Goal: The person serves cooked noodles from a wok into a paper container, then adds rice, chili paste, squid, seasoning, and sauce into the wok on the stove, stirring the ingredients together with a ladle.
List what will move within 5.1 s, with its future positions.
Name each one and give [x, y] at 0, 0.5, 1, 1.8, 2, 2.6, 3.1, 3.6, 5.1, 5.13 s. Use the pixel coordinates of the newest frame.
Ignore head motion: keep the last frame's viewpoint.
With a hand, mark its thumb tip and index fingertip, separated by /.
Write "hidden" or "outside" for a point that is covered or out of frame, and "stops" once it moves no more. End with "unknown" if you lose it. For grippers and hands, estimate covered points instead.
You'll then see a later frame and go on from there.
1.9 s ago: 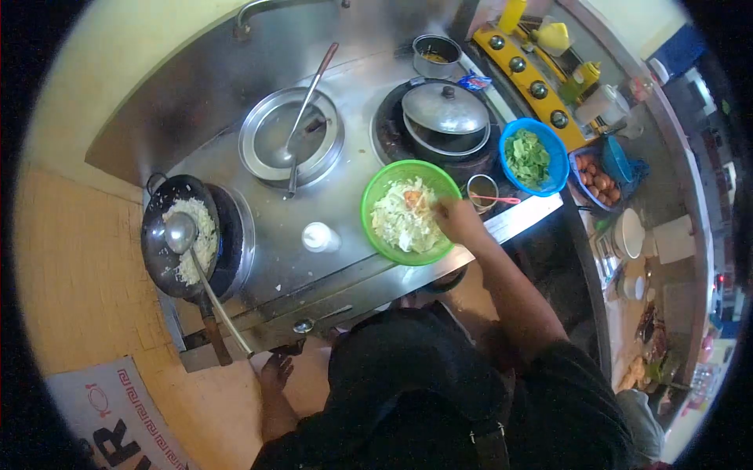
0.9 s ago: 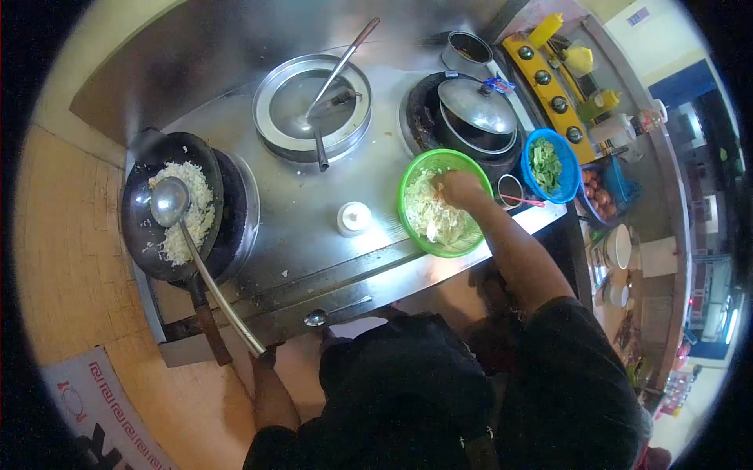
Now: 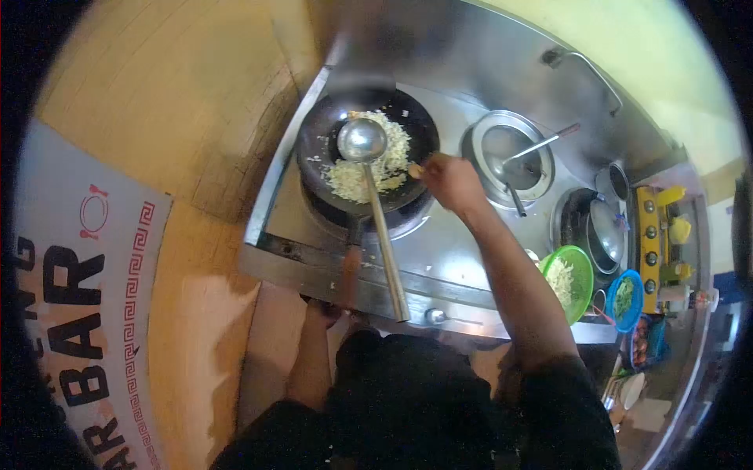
black wok with wooden handle: [367, 153] [366, 156] [364, 173] [363, 160] [364, 161] [361, 168] [356, 175] [361, 165] [361, 176] [363, 173]
long-handled steel ladle: [378, 211] [391, 185] [408, 217] [401, 196] [371, 197] [393, 206] [415, 199] [395, 213] [412, 202] [415, 198]
handful of orange slices: [415, 170] [346, 180] stops
left hand: [337, 289]/[337, 286] [344, 270]/[357, 276] [377, 288]/[374, 293] [349, 272]/[347, 273] [347, 271]/[345, 273] [355, 276]/[353, 278] [355, 289]/[354, 294] [346, 275]/[344, 274] [336, 266]/[341, 268] [337, 266]/[342, 268]
right hand: [424, 177]/[437, 171] [410, 266]/[415, 238] [463, 297]/[451, 258] [415, 244]/[417, 225] [404, 264]/[403, 234] [428, 281]/[432, 249] [443, 268]/[445, 234] [405, 253]/[408, 242] [428, 252]/[430, 229] [425, 250]/[429, 229]

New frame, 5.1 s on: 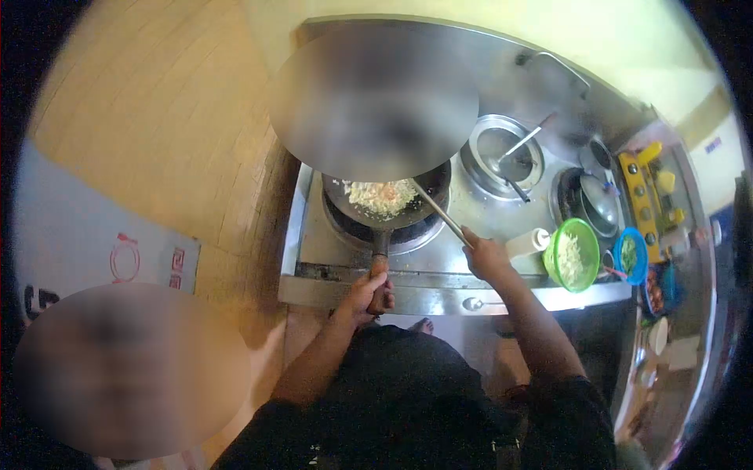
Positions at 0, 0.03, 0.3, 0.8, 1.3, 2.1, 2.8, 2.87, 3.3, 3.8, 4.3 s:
black wok with wooden handle: [384, 195] [385, 192] [387, 175] hidden hidden hidden hidden hidden [383, 170] stops
long-handled steel ladle: [437, 208] [438, 205] [392, 208] hidden hidden hidden hidden hidden [394, 220] [394, 220] [441, 170]
handful of pink squid pieces: hidden hidden hidden hidden hidden outside outside outside [387, 232] [355, 187] [355, 187]
left hand: [385, 275]/[387, 276] [384, 275]/[388, 277] [381, 284]/[389, 286] [361, 340]/[357, 338] [369, 460]/[379, 452] [311, 414]/[314, 406] [318, 381]/[314, 377] [320, 380]/[318, 375] [270, 336]/[270, 333] [311, 378]/[313, 373] [396, 308]/[398, 313]
right hand: [461, 246]/[458, 227] [457, 246]/[456, 228] [413, 248]/[419, 234] [383, 450]/[380, 451] outside outside outside outside [382, 236]/[394, 241] [398, 239]/[406, 228] [479, 233]/[475, 204]

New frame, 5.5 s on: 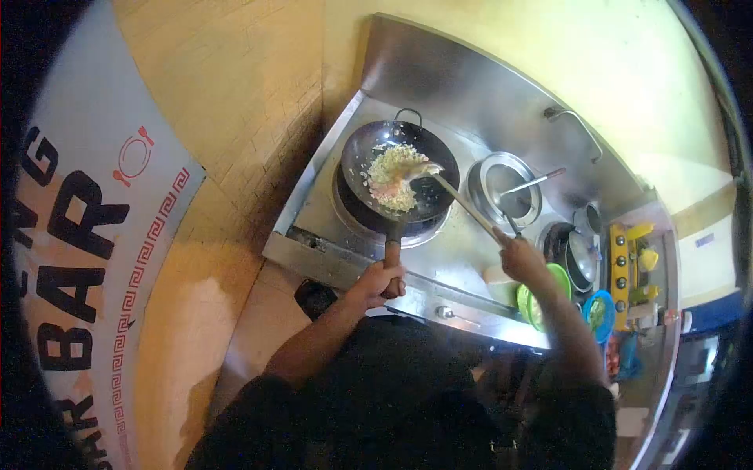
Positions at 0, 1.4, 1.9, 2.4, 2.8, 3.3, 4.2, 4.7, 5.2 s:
long-handled steel ladle: [462, 202] [426, 183] [478, 211] [434, 196] [431, 191] [441, 219] [480, 188] [442, 198] [429, 198]
left hand: [403, 270]/[400, 271] [392, 265]/[391, 268] [409, 272]/[405, 273] [391, 270]/[388, 266] [391, 269]/[388, 267] [394, 269]/[389, 270] [406, 269]/[403, 271] [388, 268]/[385, 265] [386, 268]/[383, 265]
right hand: [507, 256]/[499, 230] [445, 242]/[445, 215] [533, 251]/[513, 225] [458, 240]/[457, 228] [458, 228]/[458, 225] [474, 253]/[468, 240] [541, 226]/[518, 201] [464, 234]/[465, 221] [457, 237]/[456, 230]

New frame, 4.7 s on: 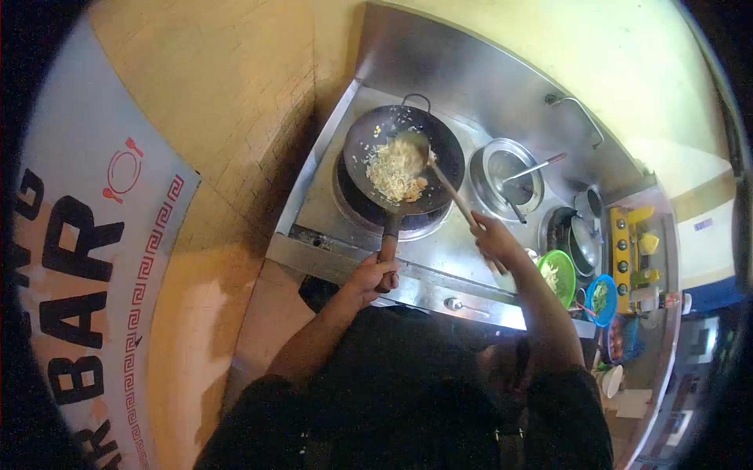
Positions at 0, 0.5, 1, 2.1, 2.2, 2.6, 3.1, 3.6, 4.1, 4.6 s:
long-handled steel ladle: [449, 190] [436, 191] [449, 203] [446, 198] [434, 218] [486, 206] [438, 183] [466, 201] [450, 188] [433, 190]
left hand: [397, 265]/[394, 262] [395, 264]/[392, 261] [416, 268]/[413, 268] [409, 263]/[407, 263] [409, 266]/[407, 266] [416, 266]/[412, 268] [398, 264]/[395, 260] [422, 269]/[417, 266] [404, 265]/[399, 261] [395, 262]/[392, 260]
right hand: [473, 227]/[473, 213] [466, 231]/[464, 223] [480, 254]/[479, 228] [471, 252]/[471, 231] [464, 268]/[462, 244] [531, 251]/[517, 227] [458, 226]/[457, 206] [510, 252]/[502, 227] [486, 241]/[484, 219] [471, 236]/[464, 211]

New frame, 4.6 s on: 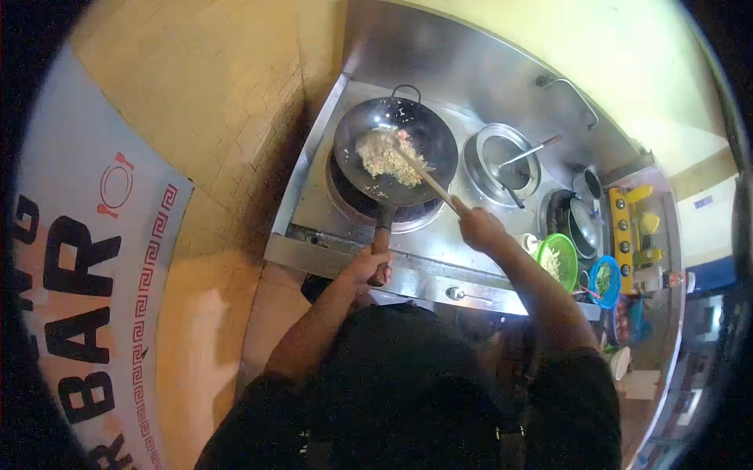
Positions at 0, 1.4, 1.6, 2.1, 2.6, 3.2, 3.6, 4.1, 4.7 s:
long-handled steel ladle: [427, 180] [428, 191] [433, 206] [417, 188] [454, 220] [463, 198] [451, 170] [432, 176] [417, 167]
left hand: [393, 255]/[390, 254] [390, 256]/[387, 253] [387, 255]/[385, 254] [388, 254]/[385, 257] [412, 256]/[408, 257] [416, 264]/[414, 267] [389, 255]/[386, 253] [380, 252]/[379, 251] [378, 251]/[378, 251]
right hand: [468, 225]/[460, 200] [461, 231]/[459, 227] [464, 237]/[462, 236] [457, 237]/[450, 211] [506, 262]/[494, 241] [518, 246]/[503, 218] [474, 222]/[474, 202] [455, 216]/[457, 198] [438, 196]/[435, 201]

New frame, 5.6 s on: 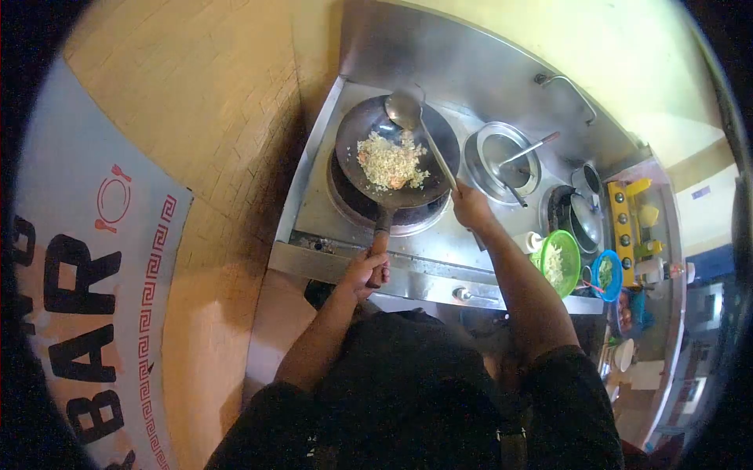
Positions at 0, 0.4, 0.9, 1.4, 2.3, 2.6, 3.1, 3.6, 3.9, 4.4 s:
long-handled steel ladle: [438, 159] [451, 174] [454, 207] [426, 187] [426, 198] [433, 192] [451, 217] [451, 217] hidden hidden
white seasoning jar: hidden hidden hidden hidden hidden hidden [644, 371] [619, 382] [629, 378] [642, 357]
left hand: [385, 256]/[385, 259] [379, 252]/[381, 257] [415, 262]/[413, 263] [391, 273]/[396, 276] [377, 297]/[387, 302] [390, 307]/[393, 313] [482, 269]/[475, 260] [543, 328]/[535, 319] [602, 340]/[596, 334] [607, 339]/[598, 353]
right hand: [454, 193]/[454, 183] [478, 212]/[471, 187] [490, 248]/[481, 226] [465, 250]/[460, 223] [462, 256]/[457, 227] [454, 251]/[451, 221] [596, 318]/[597, 319] [616, 380]/[620, 391] [622, 379]/[625, 386] [625, 367]/[637, 359]

